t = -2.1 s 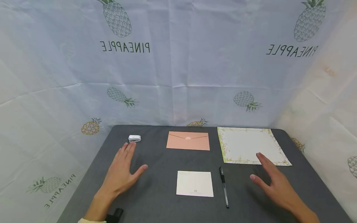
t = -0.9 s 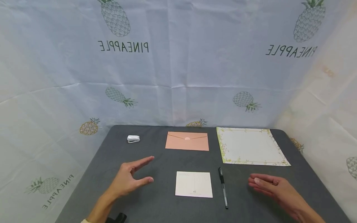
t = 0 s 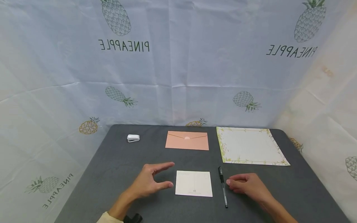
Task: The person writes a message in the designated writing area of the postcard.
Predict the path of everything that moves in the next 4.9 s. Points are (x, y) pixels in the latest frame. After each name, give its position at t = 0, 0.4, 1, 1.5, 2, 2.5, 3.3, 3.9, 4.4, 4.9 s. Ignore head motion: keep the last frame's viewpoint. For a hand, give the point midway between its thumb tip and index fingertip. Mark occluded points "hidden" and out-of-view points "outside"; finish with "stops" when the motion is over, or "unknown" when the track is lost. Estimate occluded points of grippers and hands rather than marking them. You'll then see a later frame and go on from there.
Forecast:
clear pen with black grip: (224, 189) (224, 189) (221, 186) (210, 181) (206, 183) (204, 177) (209, 175) (210, 178) (233, 173) (233, 172)
black pen cap: (220, 172) (220, 172) (213, 171) (198, 174) (188, 178) (184, 176) (188, 174) (187, 177) (173, 168) (172, 170)
left hand: (174, 177) (179, 178) (185, 179) (191, 178) (194, 182) (191, 180) (195, 178) (193, 182) (175, 172) (175, 174)
right hand: (229, 184) (224, 186) (220, 185) (211, 184) (203, 185) (203, 180) (199, 175) (199, 181) (223, 173) (223, 171)

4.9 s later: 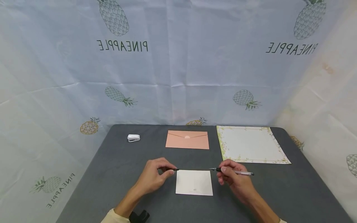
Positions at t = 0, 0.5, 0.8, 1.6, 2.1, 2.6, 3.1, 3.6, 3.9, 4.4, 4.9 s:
clear pen with black grip: (233, 172) (230, 170) (229, 170) (227, 170) (226, 171) (226, 169) (223, 168) (221, 167) (218, 166) (206, 167) (204, 168)
black pen cap: (172, 169) (165, 169) (160, 171) (151, 177) (149, 179) stops
left hand: (174, 173) (167, 173) (161, 176) (150, 179) (149, 177) (166, 176) (178, 181) (180, 185) (183, 183) (186, 183) (186, 183)
right hand: (222, 171) (219, 169) (218, 169) (216, 170) (215, 171) (215, 168) (212, 167) (210, 166) (207, 165) (196, 167) (194, 169)

